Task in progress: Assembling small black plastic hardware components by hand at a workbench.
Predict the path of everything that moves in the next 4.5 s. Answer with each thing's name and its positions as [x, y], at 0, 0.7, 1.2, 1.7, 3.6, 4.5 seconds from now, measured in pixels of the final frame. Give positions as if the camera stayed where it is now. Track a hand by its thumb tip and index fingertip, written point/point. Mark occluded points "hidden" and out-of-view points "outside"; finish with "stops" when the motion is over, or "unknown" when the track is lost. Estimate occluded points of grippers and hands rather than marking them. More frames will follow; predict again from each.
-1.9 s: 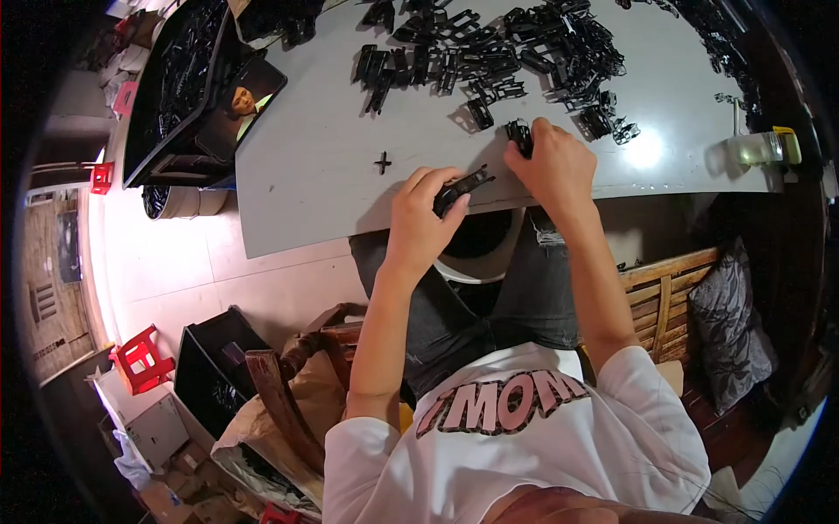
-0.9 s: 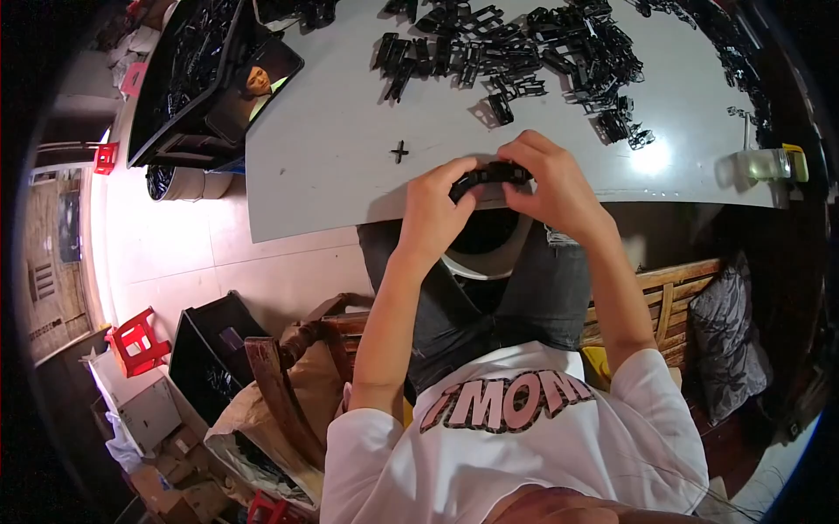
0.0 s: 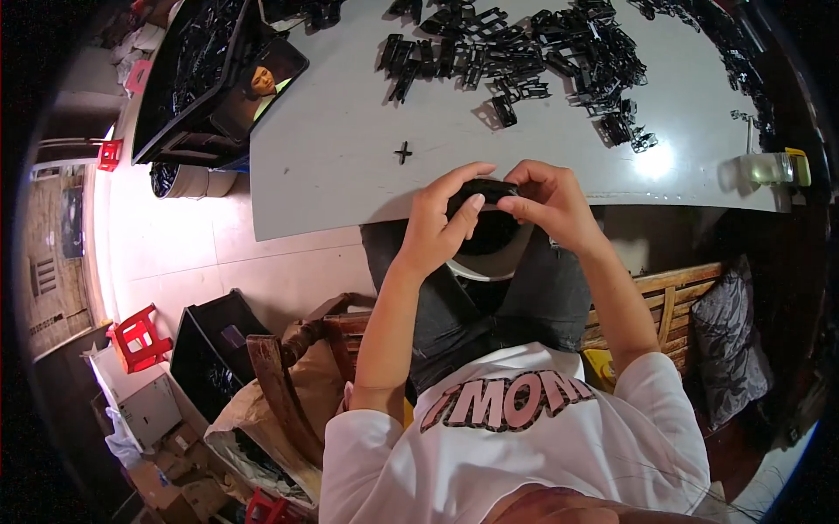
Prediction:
long black plastic lever: [401, 84] [396, 90] [402, 96] [472, 171] [478, 175] [478, 209]
small black clip housing: hidden hidden [545, 146] [545, 146] [517, 176] [515, 215]
left hand: [480, 196]/[489, 172] [404, 97]/[396, 86] [417, 102]/[408, 69] [484, 174]/[479, 149] [487, 185]/[486, 159] [488, 211]/[488, 188]
right hand: [500, 201]/[510, 198] [542, 99]/[534, 85] [568, 103]/[572, 94] [589, 90]/[576, 62] [518, 183]/[511, 157] [503, 228]/[516, 215]

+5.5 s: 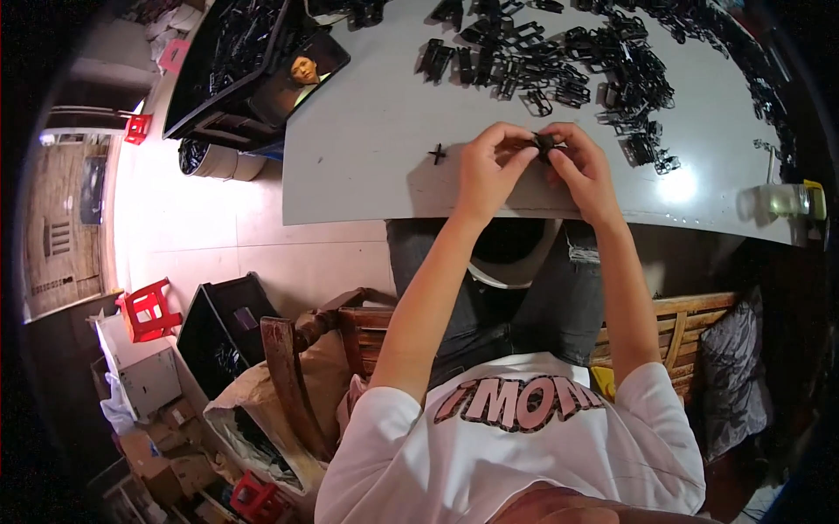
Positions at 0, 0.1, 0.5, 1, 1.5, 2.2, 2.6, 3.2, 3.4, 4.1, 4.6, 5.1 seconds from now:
small black clip housing: [545, 144] [559, 138] [582, 152] [593, 162] [593, 162] [623, 172] [618, 172] [602, 164] [587, 180] [579, 214] [561, 245] hidden
dark slotted clip frame: [540, 144] [539, 146] [533, 158] [534, 159] [554, 154] stops
dark slotted clip frame: hidden hidden hidden hidden hidden [588, 160] [588, 160] [601, 161] [580, 177] [569, 210] [557, 241] hidden
long black plastic lever: hidden hidden hidden hidden hidden [465, 93] [464, 94] [498, 91] [519, 158] [541, 198] [536, 232] hidden
left hand: [534, 149]/[530, 132] [530, 152]/[524, 139] [522, 154]/[526, 138] [523, 157]/[518, 139] [507, 77]/[500, 48] [433, 108]/[433, 84] [450, 108]/[456, 93] [493, 99]/[499, 83] [532, 158]/[528, 144] [549, 200]/[553, 173] [540, 234]/[543, 207] [435, 137]/[439, 121]
right hand: [552, 150]/[545, 128] [565, 144]/[557, 123] [589, 141]/[580, 132] [611, 117]/[623, 127] [613, 88]/[618, 88] [640, 174]/[648, 172] [617, 176]/[625, 159] [603, 169]/[609, 153] [584, 186]/[587, 164] [558, 226]/[565, 187] [548, 264]/[556, 253] [495, 134]/[501, 126]

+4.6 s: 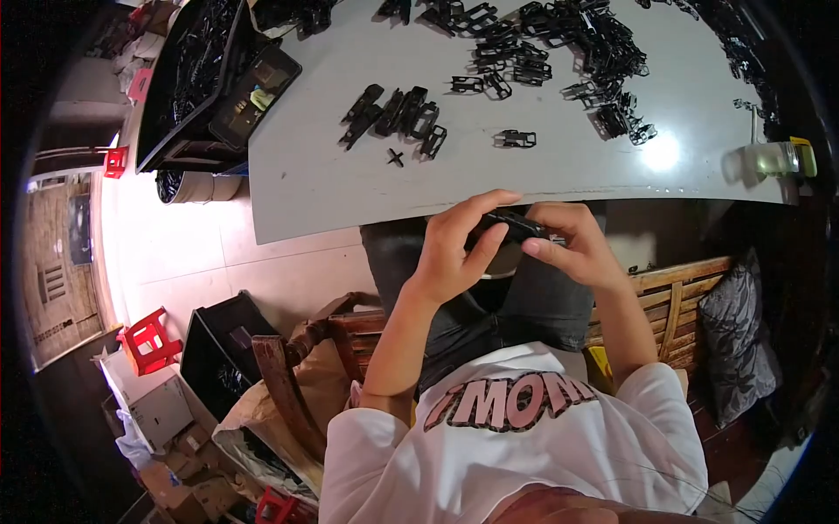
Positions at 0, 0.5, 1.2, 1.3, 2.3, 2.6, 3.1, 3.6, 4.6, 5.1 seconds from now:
dark slotted clip frame: [515, 139] [520, 137] [525, 136] [525, 136] [497, 191] [512, 205] hidden hidden hidden hidden
long black plastic lever: [391, 113] [391, 113] [386, 124] [386, 124] [469, 199] [474, 206] [395, 230] hidden hidden hidden
long black plastic lever: [361, 126] [361, 126] [361, 126] [361, 126] [361, 126] [361, 126] [361, 126] [368, 118] [444, 186] [447, 181]
small black clip housing: [425, 121] [425, 121] [525, 131] [526, 132] [497, 194] [516, 206] hidden hidden hidden hidden
dark slotted clip frame: hidden hidden hidden hidden hidden hidden [507, 84] [509, 151] stops
small black clip housing: hidden hidden hidden hidden hidden hidden hidden hidden [553, 144] [515, 150]
left hand: [508, 225]/[510, 196] [390, 138]/[392, 122] [390, 137]/[378, 122] [387, 139]/[376, 123] [480, 197]/[477, 172] [481, 207]/[477, 179] [384, 187]/[391, 191] [367, 130]/[355, 115] [459, 184]/[454, 157] [460, 178]/[456, 153]
right hand: [522, 255]/[530, 242] [452, 126]/[458, 117] [538, 136]/[529, 108] [540, 140]/[530, 114] [507, 207]/[494, 181] [501, 221]/[510, 204] [507, 89]/[513, 73] [524, 129]/[528, 127] [562, 152]/[550, 127] [524, 163]/[509, 139]

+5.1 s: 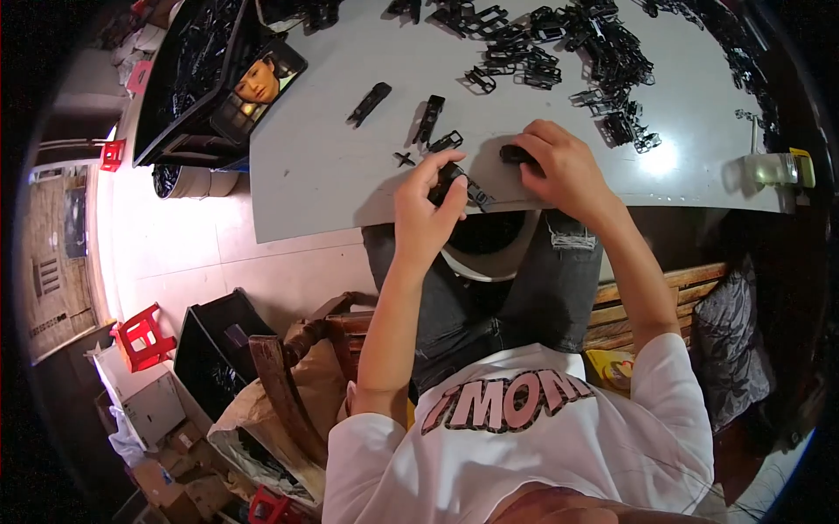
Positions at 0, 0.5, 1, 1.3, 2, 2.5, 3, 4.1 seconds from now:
long black plastic lever: [452, 183] [458, 183] [478, 225] [478, 232] hidden hidden hidden hidden
long black plastic lever: [429, 119] [429, 119] [429, 119] [429, 119] [427, 111] [452, 134] [481, 199] [473, 164]
dark slotted clip frame: [514, 156] [482, 178] [507, 226] [504, 232] hidden hidden hidden hidden
small black clip housing: [520, 155] [490, 179] [516, 227] [513, 232] hidden hidden hidden hidden
left hand: [465, 181]/[461, 156] [466, 177]/[461, 160] [494, 227]/[487, 194] [491, 236]/[487, 206] [410, 140]/[429, 113] [437, 149]/[439, 134] [477, 206]/[479, 187] [467, 170]/[466, 154]
right hand: [528, 167]/[515, 143] [496, 192]/[487, 165] [503, 247]/[513, 226] [507, 253]/[513, 239] [514, 90]/[508, 84] [505, 51]/[489, 40] [559, 66]/[542, 45] [516, 130]/[516, 110]

